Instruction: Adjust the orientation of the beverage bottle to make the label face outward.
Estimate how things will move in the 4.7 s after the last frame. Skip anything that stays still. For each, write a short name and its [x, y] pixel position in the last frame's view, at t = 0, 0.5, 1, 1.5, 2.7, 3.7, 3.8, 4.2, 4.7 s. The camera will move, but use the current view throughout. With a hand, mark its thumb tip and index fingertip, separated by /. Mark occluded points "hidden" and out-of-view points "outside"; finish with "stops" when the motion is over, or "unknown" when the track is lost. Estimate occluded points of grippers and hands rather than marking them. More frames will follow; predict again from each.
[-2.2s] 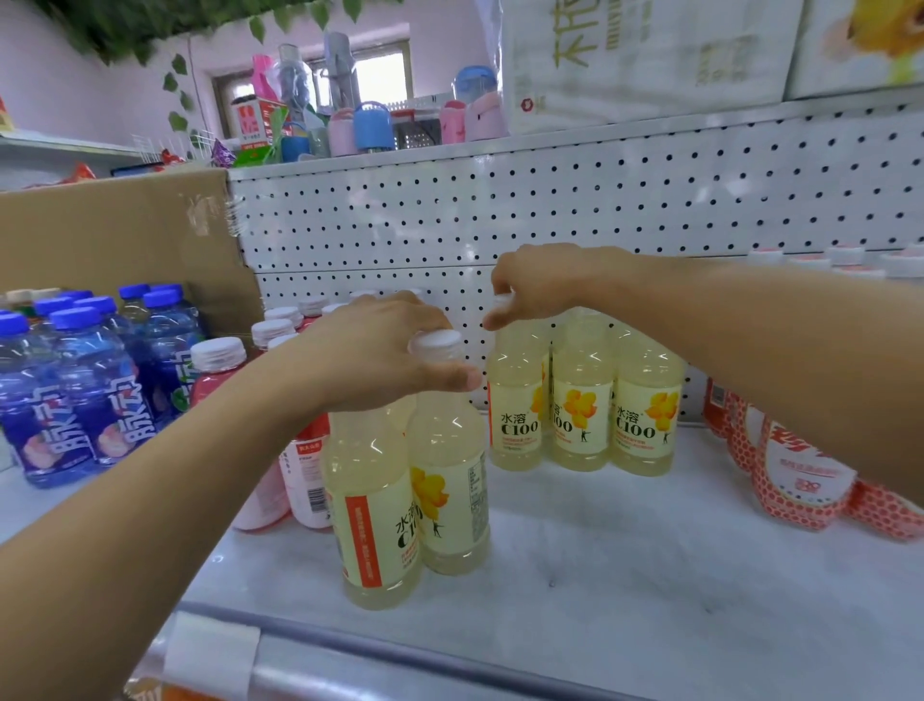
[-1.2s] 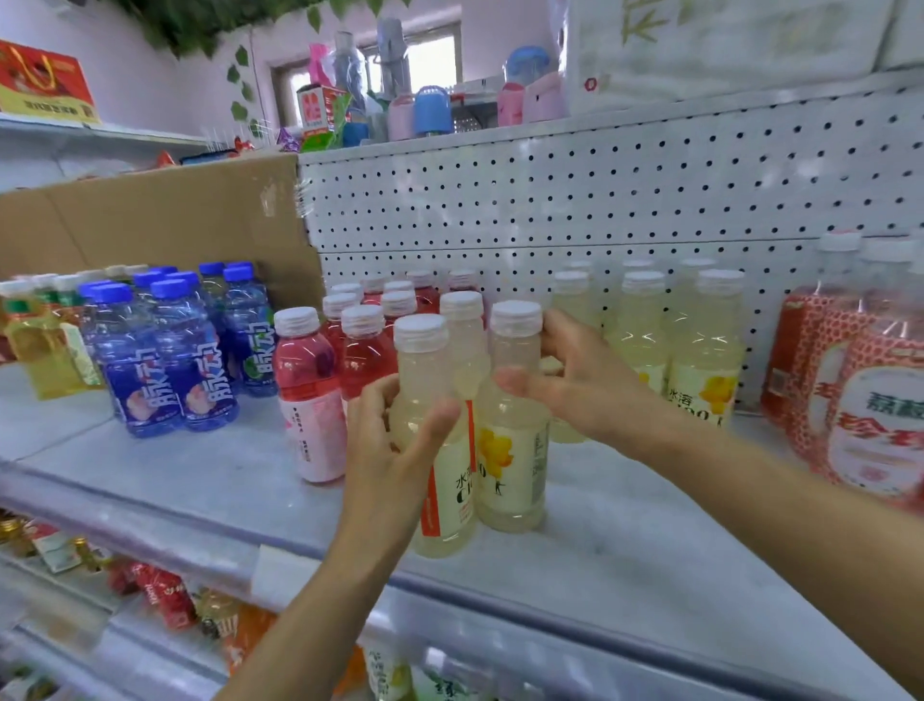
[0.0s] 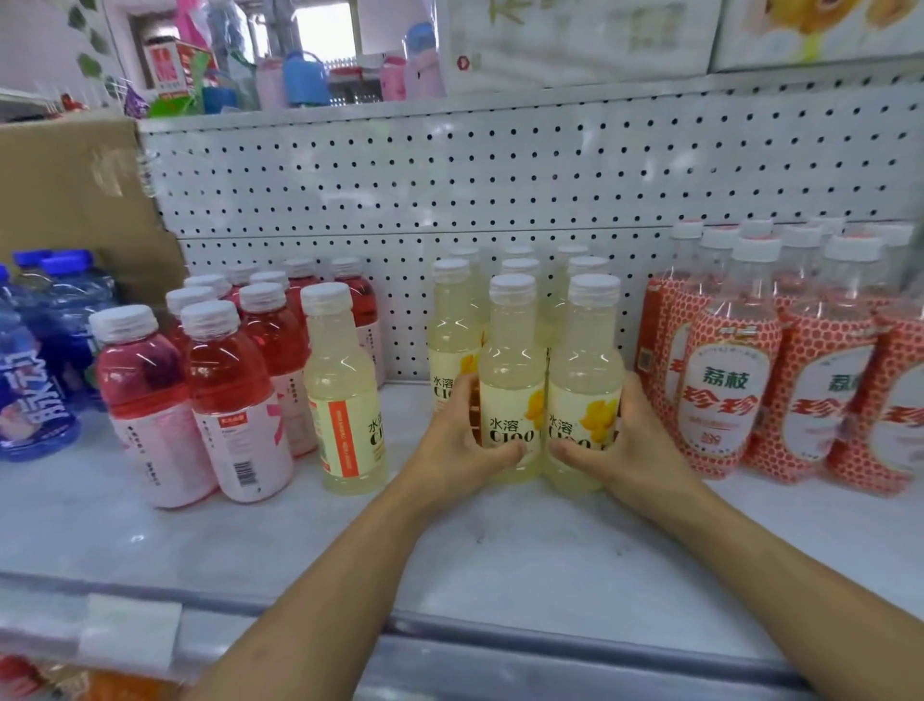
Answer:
pale yellow C100 bottle: [586, 387] [587, 385] [588, 384] [589, 381] [426, 384] stops
pale yellow C100 bottle: [342, 393] [342, 393] [366, 388] [442, 382] [413, 375] stops
red drink bottle with pink label: [153, 411] [153, 411] [153, 411] [153, 411] [133, 410] outside stops
red drink bottle with pink label: [237, 405] [237, 405] [237, 405] [237, 405] [231, 405] [111, 399] stops
red drink bottle with pink label: hidden hidden hidden hidden [203, 315] [215, 341] [247, 344] [294, 344] [302, 345]
red drink bottle with pink label: hidden hidden hidden hidden hidden [205, 326] [205, 326] [247, 333] [250, 322]
left hand: [527, 448]/[505, 373] [539, 454]/[514, 381] [429, 400]/[362, 363] [476, 463]/[454, 394] [157, 463]/[170, 337] outside [61, 201]/[84, 164] [259, 290]/[277, 268] [253, 295]/[276, 264]
right hand: [546, 448]/[581, 374] [547, 451]/[587, 387] [541, 449]/[586, 394] [550, 452]/[583, 393] [207, 488]/[279, 347] [218, 287]/[220, 269] [233, 280]/[260, 258] [289, 298]/[313, 287] [296, 300]/[308, 285]

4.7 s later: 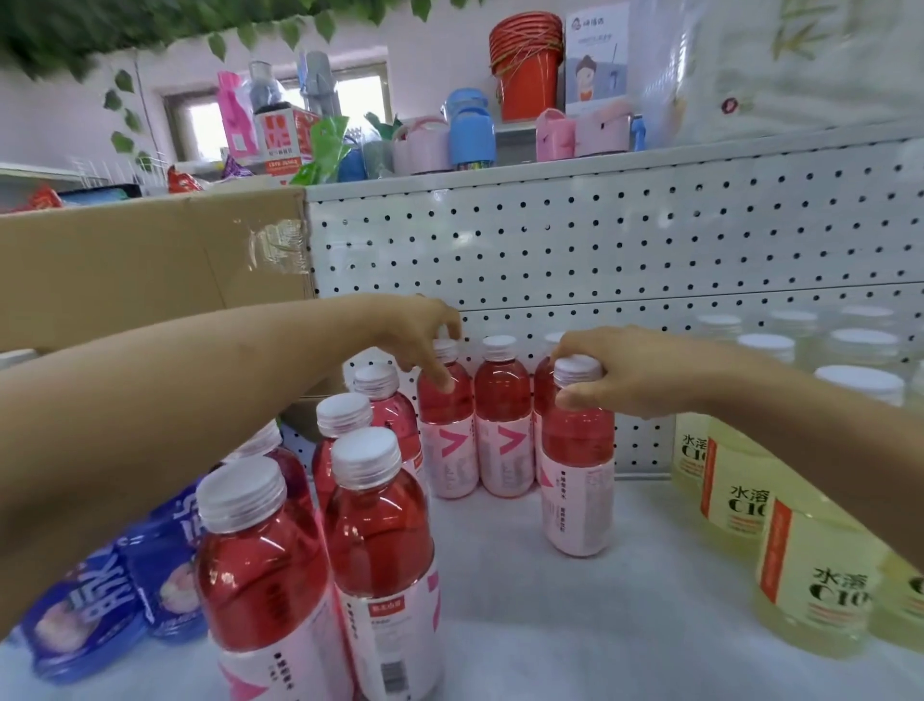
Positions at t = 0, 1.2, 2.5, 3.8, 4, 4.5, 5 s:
red drink bottle with pink label: [383, 571] [383, 571] [623, 531] [623, 524] [623, 520] [608, 515] [609, 493]
red drink bottle with pink label: [577, 458] [562, 536] stops
red drink bottle with pink label: [446, 419] hidden hidden hidden hidden hidden [444, 387]
red drink bottle with pink label: [335, 455] [335, 455] [499, 453] [495, 373] stops
red drink bottle with pink label: [390, 419] [390, 419] [390, 419] [430, 458] [433, 438] stops
red drink bottle with pink label: [282, 470] [282, 470] [282, 470] [282, 470] [282, 470] [394, 512] [470, 500]
left hand: [448, 385]/[457, 343] [359, 421]/[381, 377] [531, 379]/[483, 363] [425, 400]/[451, 369] [433, 407]/[432, 352] [438, 423]/[410, 405] [517, 531]/[455, 427]
right hand: [554, 397]/[551, 374] [424, 422]/[432, 366] [589, 458]/[604, 406] [586, 460]/[601, 400] [586, 458]/[604, 396] [551, 455]/[594, 420] [565, 600]/[598, 503]

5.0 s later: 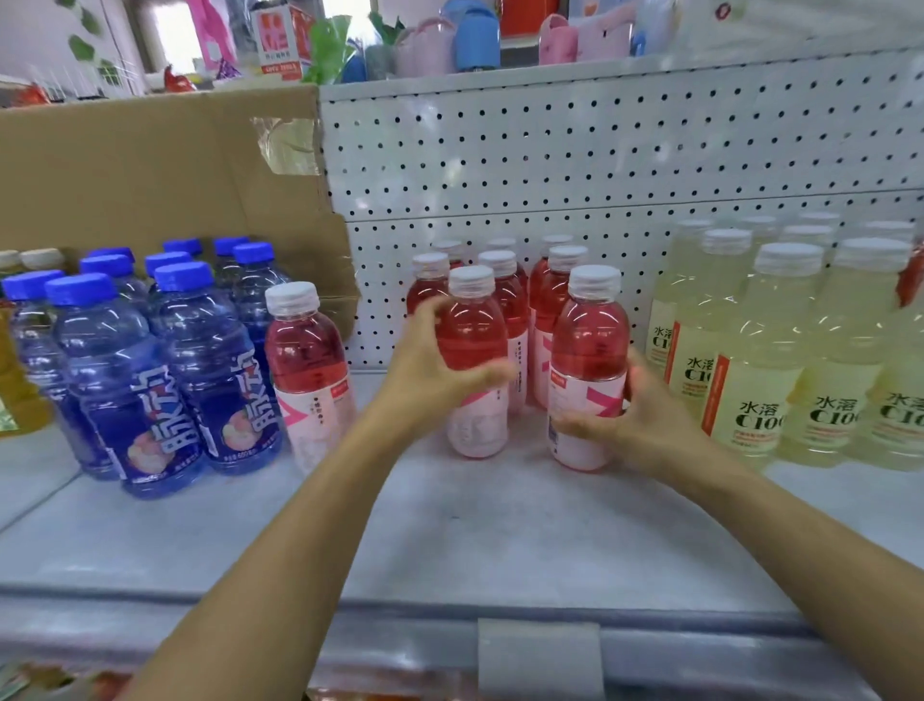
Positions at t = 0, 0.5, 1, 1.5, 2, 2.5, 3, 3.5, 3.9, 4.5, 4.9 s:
red drink bottle with pink label: [310, 379] [310, 379] [309, 382] [419, 372] [418, 368] [415, 378] stops
red drink bottle with pink label: [475, 363] [501, 360] [502, 362] [502, 362] [502, 362] [502, 362] hidden hidden hidden hidden hidden
blue Mizone peach bottle: [123, 387] [123, 387] [123, 387] [123, 387] [123, 387] [123, 387] [123, 387] outside outside outside outside
blue Mizone peach bottle: [217, 370] [217, 370] [217, 370] [217, 370] [217, 370] [217, 370] [217, 370] [92, 381] [1, 390] stops
blue Mizone peach bottle: [55, 376] [55, 376] [55, 376] [55, 376] [55, 376] [55, 376] [55, 376] outside outside outside outside
blue Mizone lime bottle: [260, 296] [260, 296] [260, 296] [260, 296] [260, 296] [260, 296] [260, 296] [260, 296] [260, 296] [112, 314] [156, 299]
blue Mizone peach bottle: hidden hidden hidden hidden hidden [155, 311] [155, 311] [155, 311] [155, 311] [145, 335] [168, 342]
left hand: [515, 375]/[464, 303] [533, 429]/[491, 356] [361, 398]/[272, 346] [458, 434]/[422, 364] [465, 442]/[420, 372] [420, 433]/[378, 361] [65, 411]/outside outside outside [168, 260]/[202, 224] [173, 288]/[200, 266]
right hand: [550, 429]/[580, 360] [546, 437]/[586, 369] [541, 430]/[586, 368] [547, 433]/[585, 373] [547, 434]/[584, 375] [569, 368]/[617, 292] [166, 453]/[239, 353] outside/[106, 383] outside/[22, 394] [227, 273]/[252, 263] [259, 259]/[290, 250]

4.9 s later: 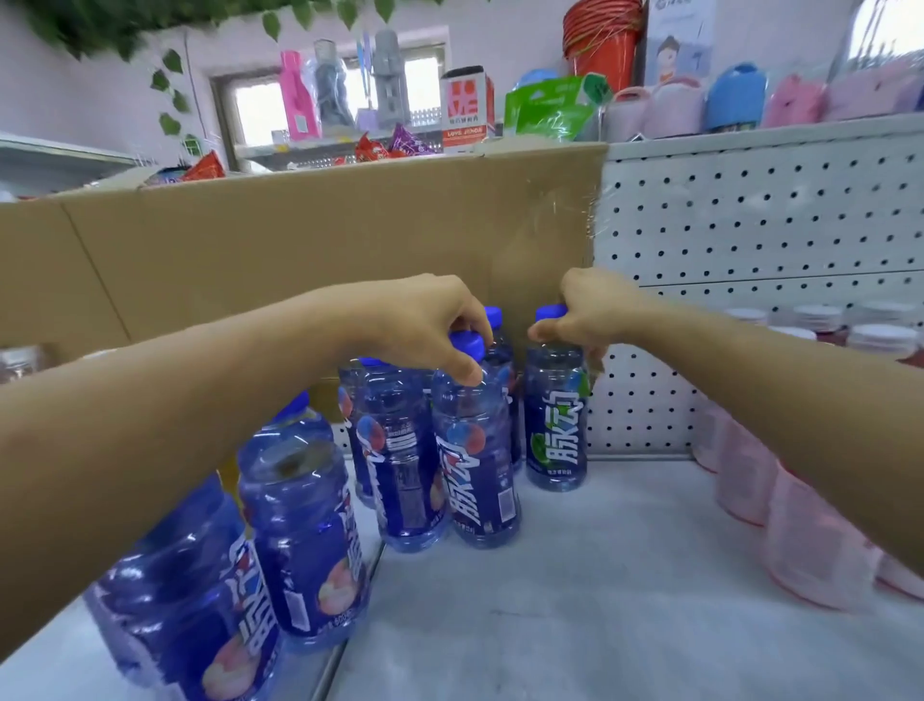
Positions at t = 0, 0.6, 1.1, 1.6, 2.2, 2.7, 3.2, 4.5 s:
blue Mizone lime bottle: [556, 400] [548, 315] stops
blue Mizone peach bottle: [475, 441] [483, 441] [549, 440] [558, 435] [552, 434] [548, 433] [568, 433] [542, 431]
blue Mizone peach bottle: [400, 452] [400, 452] [439, 448] [467, 441] [466, 432] stops
blue Mizone peach bottle: [357, 426] [357, 426] [357, 426] [357, 426] [357, 426] [347, 437] [383, 441] [404, 439]
left hand: [483, 374]/[492, 345] [451, 350]/[429, 312] [451, 370]/[455, 361] [483, 372]/[485, 351] [385, 325]/[394, 295] [377, 348]/[367, 344] [420, 345]/[398, 353] [482, 416]/[498, 311]
right hand: [526, 333]/[571, 323] [485, 354]/[503, 321] [530, 350]/[516, 332] [543, 345]/[525, 321] [535, 341]/[520, 318] [536, 342]/[520, 317] [563, 345]/[541, 323] [526, 455]/[551, 376]

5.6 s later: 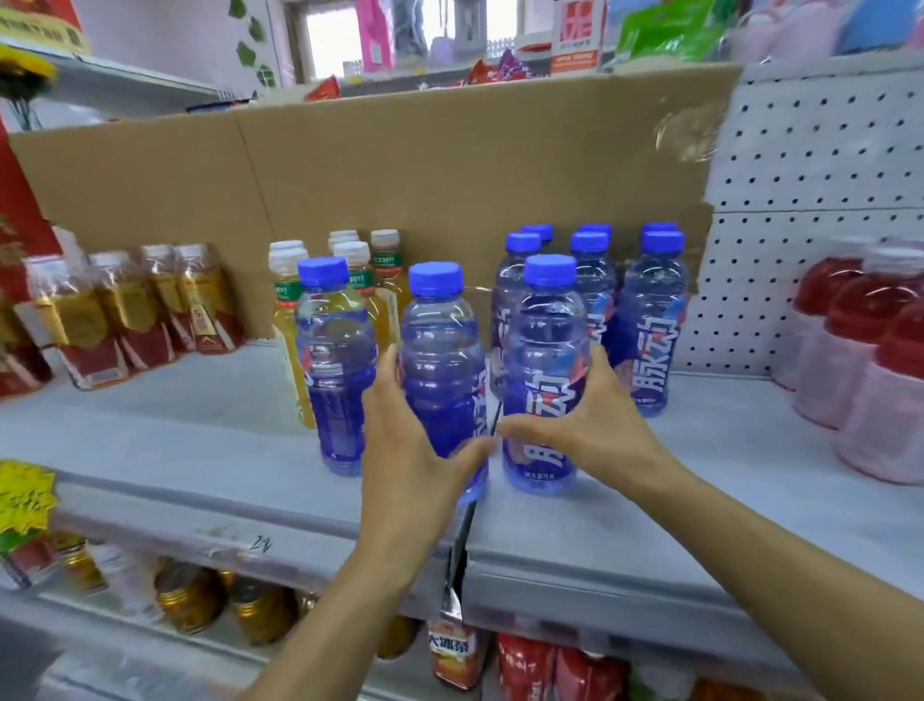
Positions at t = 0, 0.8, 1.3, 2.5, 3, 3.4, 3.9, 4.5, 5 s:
blue Mizone peach bottle: [443, 383] [594, 360] stops
blue Mizone peach bottle: [546, 376] [693, 360] [681, 360] [668, 359] hidden hidden hidden hidden hidden
blue Mizone peach bottle: [336, 369] [336, 369] [415, 364] [522, 349] stops
yellow tea bottle with green neck band: [293, 340] [293, 340] [293, 340] [293, 340] [238, 328] [186, 346] [139, 353] stops
yellow tea bottle with green neck band: [364, 296] [364, 296] [364, 296] [364, 296] [349, 323] [266, 331] [203, 335] stops
yellow tea bottle with green neck band: hidden hidden hidden [275, 273] [275, 273] [275, 273] [275, 273] [282, 316] [310, 317]
yellow tea bottle with green neck band: hidden hidden hidden hidden [166, 250] [166, 250] [227, 287] [319, 304] [344, 311]
left hand: [502, 445]/[407, 347] [580, 407]/[542, 339] [447, 408]/[401, 365] [466, 394]/[445, 332] [309, 350]/[271, 289] [235, 380]/[244, 316] [123, 304]/[58, 252] [307, 255]/[310, 248] [341, 253]/[321, 248]
right hand: [497, 433]/[546, 356] [644, 415]/[692, 357] [636, 417]/[684, 366] [631, 332]/[675, 250] [337, 338]/[389, 301] [266, 356]/[284, 318] [321, 255]/[341, 231] [347, 249]/[359, 225] [340, 248]/[352, 225]

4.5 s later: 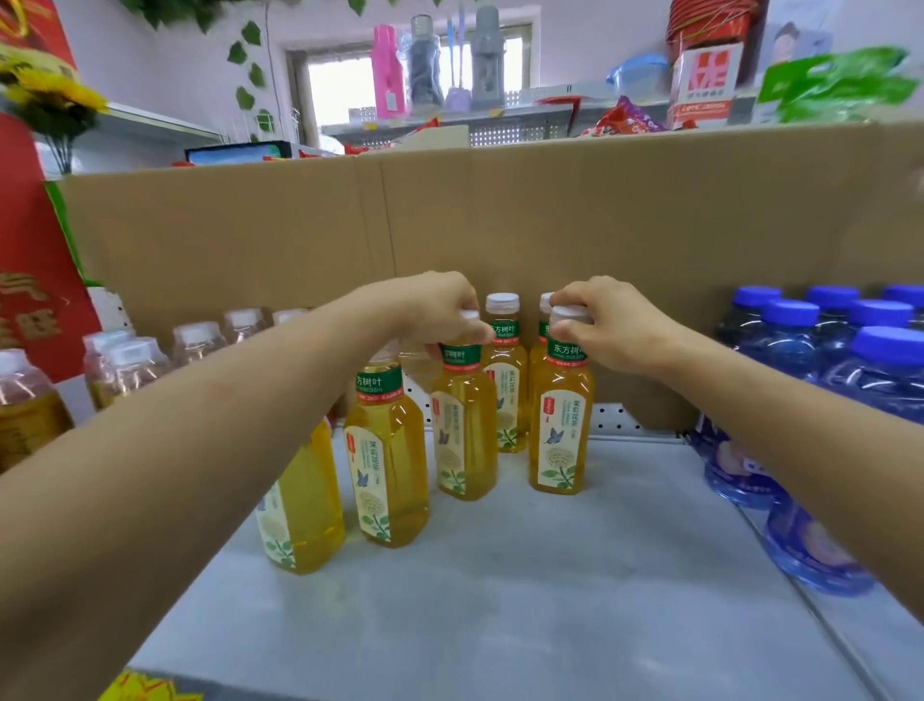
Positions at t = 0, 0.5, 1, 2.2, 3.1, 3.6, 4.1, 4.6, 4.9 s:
yellow tea bottle with green neck band: [299, 484] [299, 484] [299, 484] [478, 439] stops
yellow tea bottle with green neck band: [387, 448] [387, 448] [387, 448] [566, 447] [426, 462] hidden hidden hidden hidden
yellow tea bottle with green neck band: [463, 409] [491, 407] [470, 358] stops
yellow tea bottle with green neck band: [560, 402] [559, 402] [552, 385] [552, 385] [552, 385] hidden hidden hidden hidden
gold and red energy drink bottle: [140, 373] [140, 373] [140, 373] [140, 373] [140, 373] [135, 427] [287, 419] [345, 385] [352, 384]
gold and red energy drink bottle: [199, 344] [199, 344] [199, 344] [199, 344] [199, 344] [199, 344] [178, 400] [210, 404] [206, 402]
left hand: [493, 329]/[479, 318] [525, 324]/[490, 318] [412, 341]/[406, 273] [513, 503]/[475, 447] [122, 402]/[114, 337] [76, 346]/[120, 317] [178, 335]/[204, 295] [209, 390]/[241, 339] [224, 380]/[238, 334]
right hand: [550, 323]/[548, 291] [540, 321]/[541, 291] [470, 390]/[481, 325] [553, 493]/[562, 454] [229, 368]/[229, 337] [53, 353]/[117, 333] [242, 358]/[259, 332] [317, 361]/[318, 309] [326, 355]/[325, 302]

